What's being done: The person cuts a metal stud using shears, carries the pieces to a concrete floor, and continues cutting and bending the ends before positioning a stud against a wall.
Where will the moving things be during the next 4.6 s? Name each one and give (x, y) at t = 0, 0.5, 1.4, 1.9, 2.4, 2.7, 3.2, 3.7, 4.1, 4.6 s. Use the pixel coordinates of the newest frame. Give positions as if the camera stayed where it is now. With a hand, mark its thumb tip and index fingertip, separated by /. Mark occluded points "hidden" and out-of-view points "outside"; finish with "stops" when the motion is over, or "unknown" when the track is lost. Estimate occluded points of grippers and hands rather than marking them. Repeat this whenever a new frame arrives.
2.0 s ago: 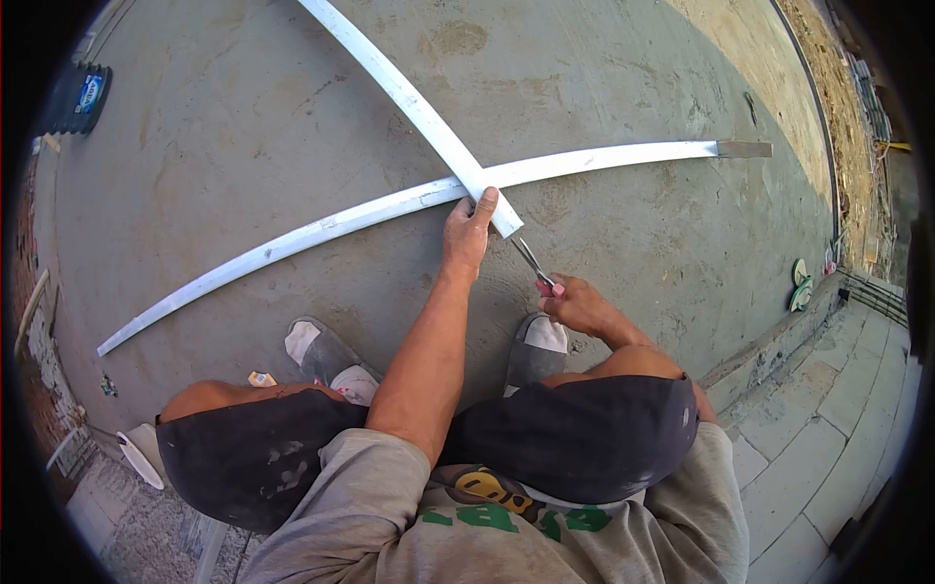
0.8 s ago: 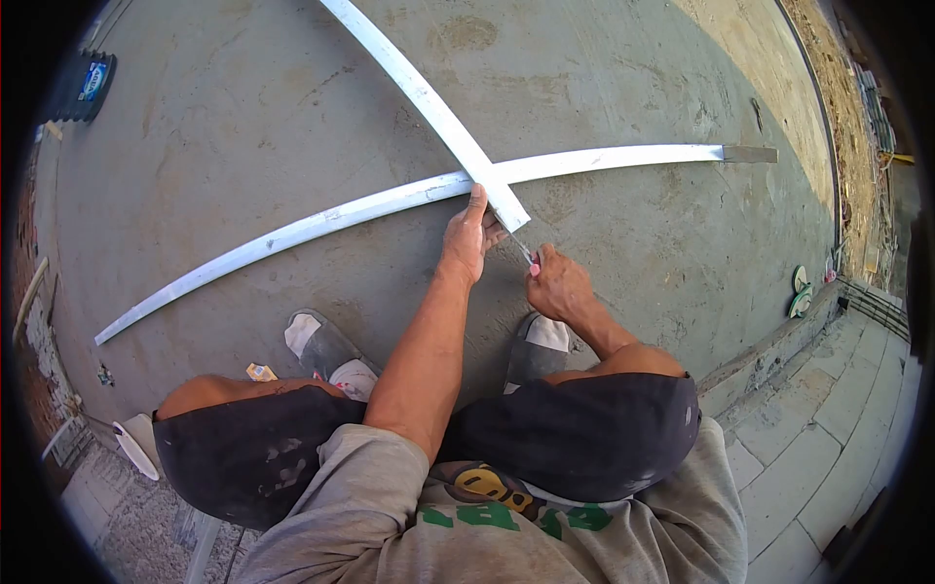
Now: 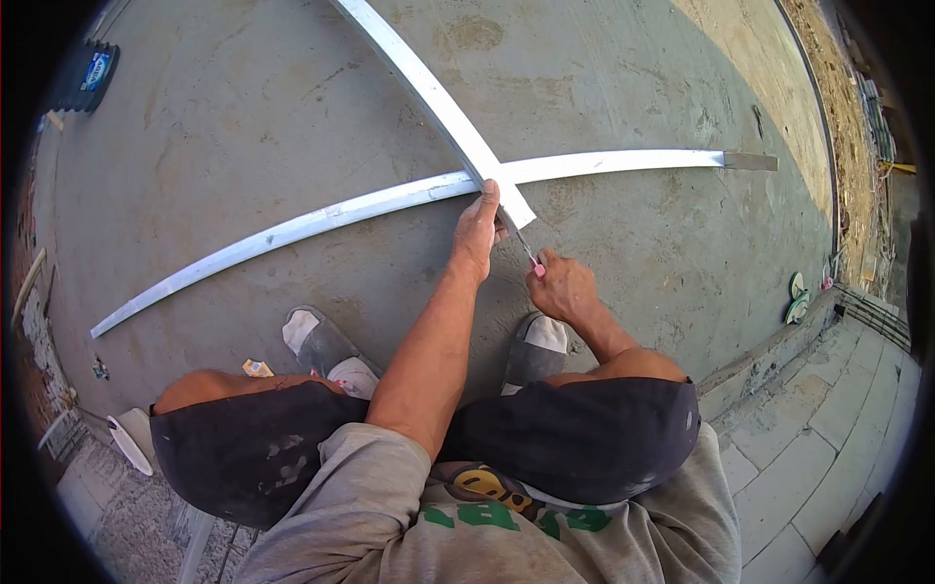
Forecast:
long silver metal stud: (431, 99) (431, 98) (430, 98) (430, 99) (431, 99) (430, 98) (427, 95) (417, 81) (407, 84) (412, 92)
red-handled metal shears: (535, 261) (538, 256) (534, 256) (532, 254) (531, 253) (531, 257) (529, 272) (579, 231) stops
left hand: (490, 183)/(506, 197) (497, 185)/(507, 198) (492, 184)/(509, 193) (495, 184)/(509, 198) (495, 187)/(506, 196) (492, 183)/(508, 194) (489, 185)/(506, 195) (468, 179)/(508, 188) (465, 183)/(498, 191) (462, 184)/(495, 193)
right hand: (534, 272)/(545, 266) (538, 274)/(541, 267) (528, 271)/(532, 276) (522, 262)/(517, 268) (520, 261)/(518, 273) (516, 263)/(517, 276) (523, 296)/(520, 290) (562, 247)/(584, 212) (517, 229)/(510, 210) (518, 234)/(513, 226)

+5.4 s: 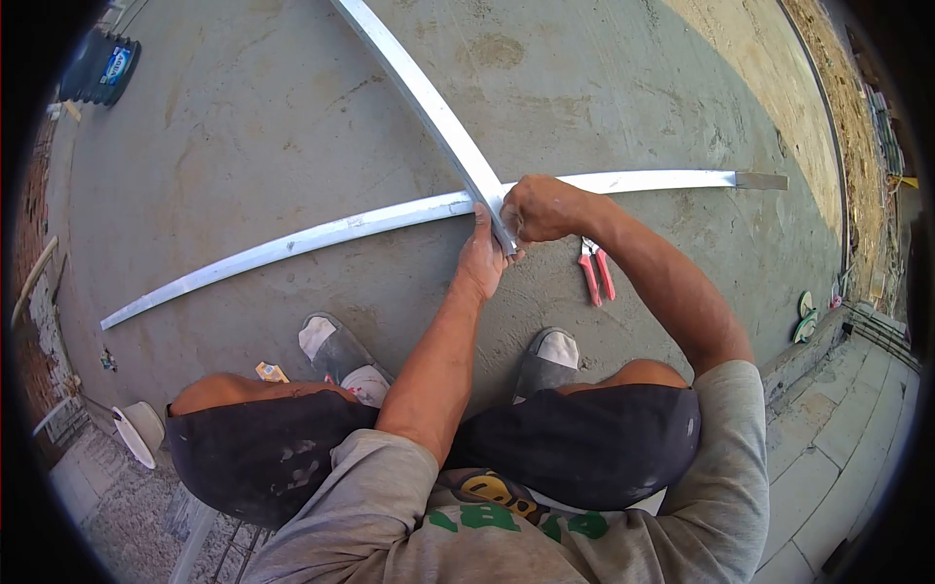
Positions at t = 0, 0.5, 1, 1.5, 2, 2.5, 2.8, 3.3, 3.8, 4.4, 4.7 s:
long silver metal stud: (431, 108) (420, 101) (424, 102) (398, 112) (389, 114) (380, 125) (376, 131) (382, 129) stops
left hand: (475, 204)/(512, 209) (478, 195)/(498, 207) (457, 186)/(506, 191) (454, 176)/(471, 191) (435, 174)/(469, 191) (410, 182)/(459, 199) (399, 184)/(448, 204) (398, 183)/(457, 202) (394, 184)/(461, 196) (390, 190)/(450, 204) (387, 191)/(458, 196)
right hand: (529, 232)/(516, 225) (525, 253)/(533, 243) (524, 249)/(528, 232) (511, 264)/(516, 251) (506, 264)/(503, 252) (496, 267)/(496, 260) (489, 262)/(491, 257) (512, 279)/(517, 241) (490, 273)/(488, 260) (475, 265)/(478, 252) (476, 272)/(484, 252)

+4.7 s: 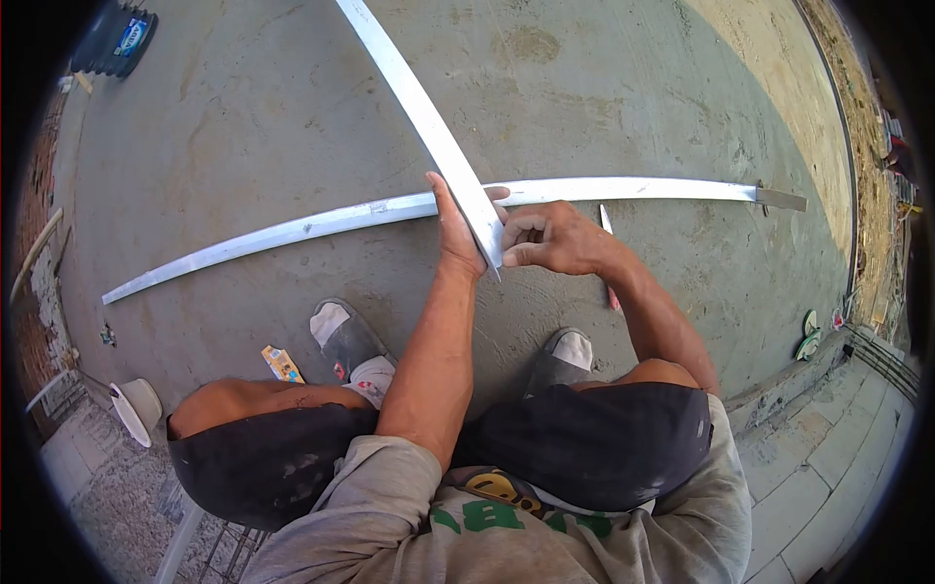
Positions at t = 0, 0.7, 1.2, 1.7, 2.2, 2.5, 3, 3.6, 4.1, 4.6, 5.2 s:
long silver metal stud: (418, 111) (413, 113) (443, 95) (459, 68) outside outside outside (469, 56) stops
left hand: (417, 178)/(489, 189) (417, 178)/(494, 186) (472, 163)/(511, 176) (541, 183)/(526, 175) (572, 203)/(546, 179) (579, 208)/(559, 190) (574, 211)/(552, 193) (572, 211)/(557, 196) (576, 205)/(556, 194) (565, 195)/(554, 198) (573, 203)/(553, 202)
right hand: (507, 269)/(515, 248) (521, 277)/(528, 266) (550, 270)/(559, 252) (559, 237)/(544, 256) (569, 229)/(560, 246) (585, 222)/(571, 238) (582, 222)/(581, 237) (580, 220)/(580, 232) (581, 217)/(580, 227) (590, 223)/(583, 245) (583, 218)/(579, 237)

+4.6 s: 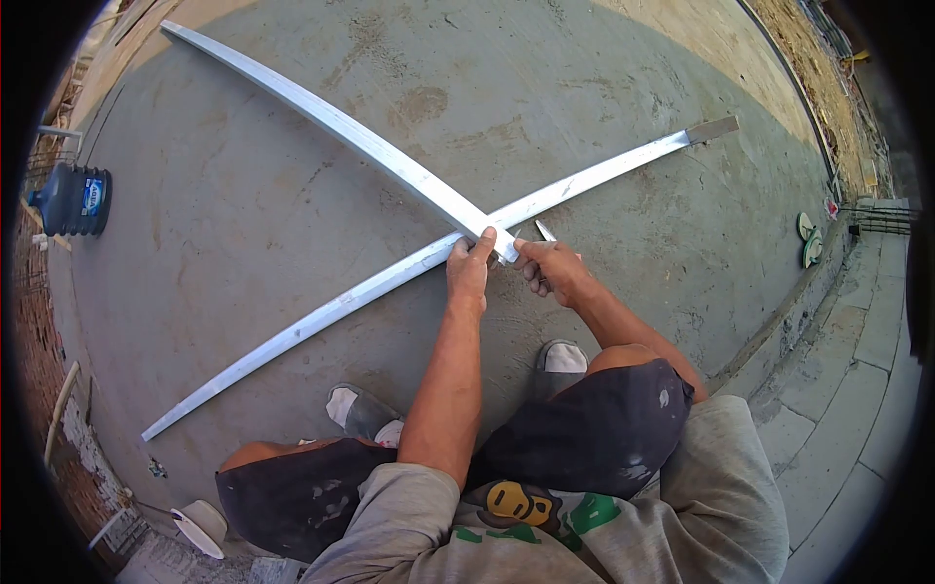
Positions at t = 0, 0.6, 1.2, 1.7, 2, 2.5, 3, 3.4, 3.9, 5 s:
long silver metal stud: (368, 143) (365, 142) (281, 90) (271, 97) (272, 96) (347, 136) (358, 144) stops
left hand: (490, 229)/(487, 235) (499, 233)/(487, 238) (504, 230)/(481, 239) (489, 241)/(464, 246) (499, 261)/(484, 247) (503, 269)/(491, 259) (498, 261)/(489, 259) (504, 269)/(483, 264) (489, 272)/(483, 274) (504, 282)/(487, 270)
right hand: (519, 245)/(522, 266) (514, 242)/(517, 260) (509, 238)/(516, 252) (513, 267)/(508, 254) (513, 263)/(511, 252) (514, 260)/(510, 250) (506, 249)/(503, 246) (508, 252)/(503, 238) (510, 250)/(505, 236) (513, 254)/(505, 229)

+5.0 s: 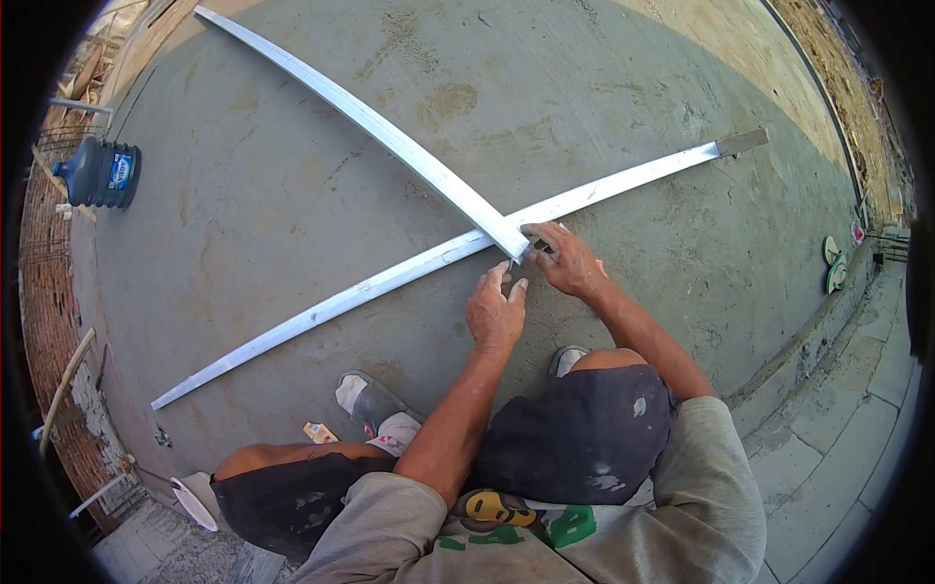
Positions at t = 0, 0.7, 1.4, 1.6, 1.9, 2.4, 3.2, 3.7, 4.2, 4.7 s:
long silver metal stud: (387, 136) (394, 139) (355, 108) (339, 100) (307, 96) hidden hidden hidden hidden hidden
red-handled metal shears: (599, 267) (599, 267) (582, 262) (594, 269) (624, 255) (738, 81) hidden hidden hidden hidden
left hand: (522, 282)/(506, 270) (499, 246)/(492, 252) (468, 199)/(428, 208) (466, 172)/(422, 189) (434, 163)/(415, 187) (100, 193)/(146, 208) unknown
right hand: (533, 255)/(527, 229) (545, 246)/(541, 227) (580, 289)/(599, 264) (593, 286)/(604, 268) (627, 257)/(618, 248) (700, 129)/(658, 104) unknown

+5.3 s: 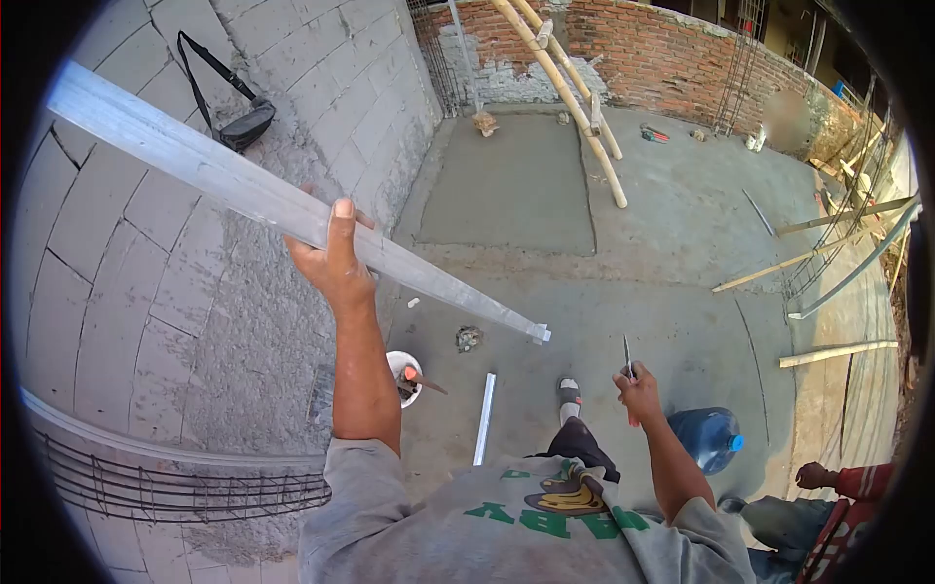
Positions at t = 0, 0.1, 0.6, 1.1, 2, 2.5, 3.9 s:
long silver metal stud: (299, 216) (327, 174) (371, 103) (355, 40) outside outside (415, 11)
red-handled metal shears: (631, 377) (640, 333) (571, 177) (528, 116) (434, 31) (401, 7) (414, 2)
left hand: (345, 202)/(305, 189) (369, 151)/(329, 149) (404, 94)/(380, 96) (413, 57)/(401, 60) (419, 53)/(407, 55) (421, 43)/(413, 47) (424, 30)/(417, 33)
right hand: (617, 376)/(624, 378) (627, 335)/(632, 338) (560, 171)/(561, 177) (519, 111)/(522, 117) (383, 24)/(391, 19) (392, 14)/(397, 10) (408, 7)/(411, 7)

